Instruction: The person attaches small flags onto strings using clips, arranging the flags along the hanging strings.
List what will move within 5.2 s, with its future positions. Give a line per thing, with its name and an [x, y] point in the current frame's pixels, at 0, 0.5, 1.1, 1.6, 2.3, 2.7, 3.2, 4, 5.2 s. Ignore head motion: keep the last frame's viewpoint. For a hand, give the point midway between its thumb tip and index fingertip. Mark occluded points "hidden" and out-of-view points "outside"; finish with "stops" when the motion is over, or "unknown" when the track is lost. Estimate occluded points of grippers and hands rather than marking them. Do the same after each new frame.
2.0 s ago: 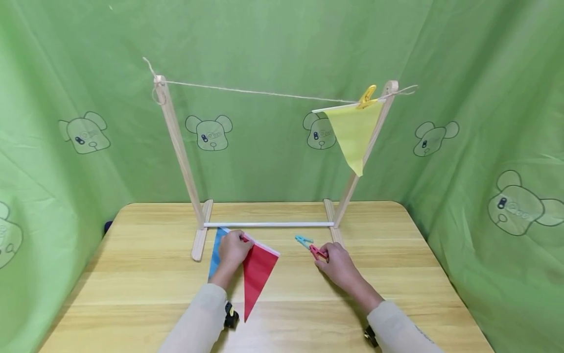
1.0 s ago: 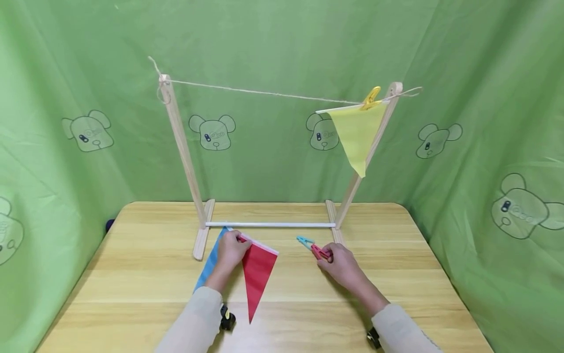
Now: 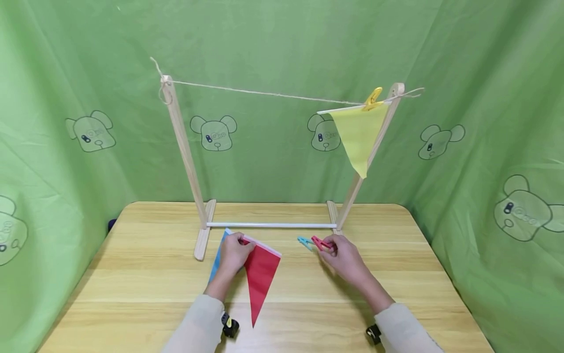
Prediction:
red triangular flag: [260, 273] [261, 262] [262, 257] [261, 249] [263, 239] [265, 233] [266, 225] [268, 213] [273, 196]
red clothespin: [322, 244] [325, 234] [327, 228] [327, 222] [329, 211] [329, 207] [330, 199] [328, 187] [329, 168]
left hand: [266, 243] [269, 236] [269, 230] [269, 224] [268, 216] [268, 212] [268, 204] [269, 191] [273, 174]
right hand: [335, 247] [339, 236] [341, 228] [342, 224] [345, 214] [345, 210] [345, 202] [345, 191] [348, 171]

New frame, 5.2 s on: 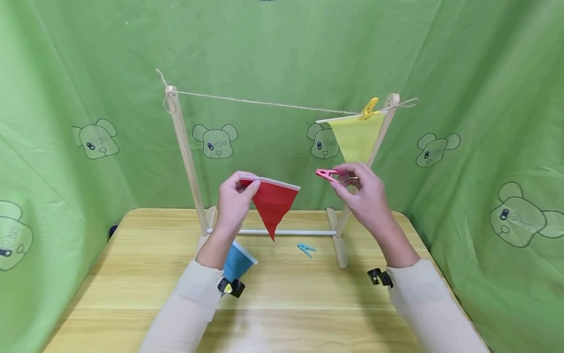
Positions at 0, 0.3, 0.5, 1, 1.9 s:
red triangular flag: [273, 202] [276, 198] [278, 193] [282, 185] [284, 172]
red clothespin: [328, 175] [328, 171] [329, 167] [331, 154] [330, 136]
left hand: [273, 180] [276, 174] [278, 170] [281, 160] [282, 143]
right hand: [346, 177] [347, 173] [348, 170] [350, 156] [349, 137]

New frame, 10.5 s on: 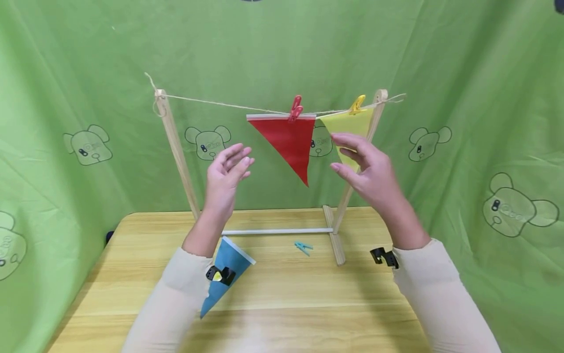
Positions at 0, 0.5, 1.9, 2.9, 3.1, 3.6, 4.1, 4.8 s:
left hand: [260, 152] [256, 172] [256, 213] [246, 232] [246, 235] [245, 239] [243, 242] [242, 243]
right hand: [346, 154] [342, 177] [328, 222] [318, 239] [317, 242] [316, 244] [317, 247] [317, 249]

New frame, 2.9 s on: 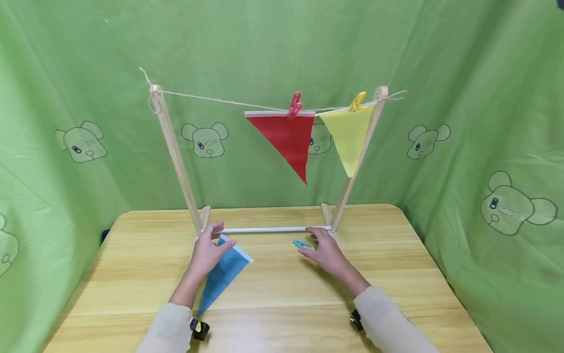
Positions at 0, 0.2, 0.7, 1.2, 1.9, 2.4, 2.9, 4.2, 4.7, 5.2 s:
left hand: [244, 231] [243, 234] [242, 237] [241, 240] [240, 241] [241, 242] [241, 242] [241, 245] [241, 243] [245, 241]

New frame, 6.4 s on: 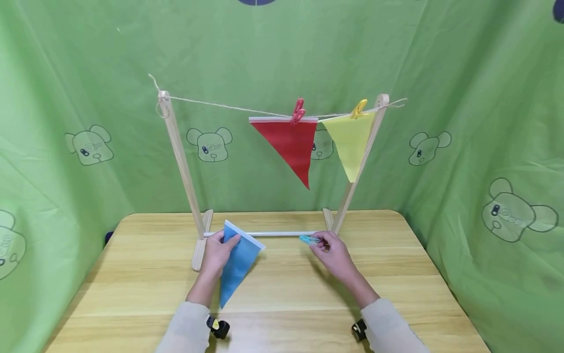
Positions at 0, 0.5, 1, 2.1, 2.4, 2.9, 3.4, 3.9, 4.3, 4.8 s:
blue triangular flag: [237, 259] [239, 252] [237, 246] [235, 232] [234, 228] [229, 222] [228, 216] [226, 211] [225, 205] [225, 197]
light blue clothespin: [309, 240] [307, 238] [310, 230] [305, 216] [303, 210] [300, 203] [299, 196] [299, 189] [295, 182] [290, 172]
left hand: [253, 234] [254, 230] [251, 225] [246, 213] [244, 209] [239, 201] [236, 194] [233, 189] [231, 182] [231, 175]
right hand: [324, 241] [323, 240] [327, 231] [323, 217] [321, 211] [320, 204] [319, 197] [319, 189] [315, 182] [310, 173]

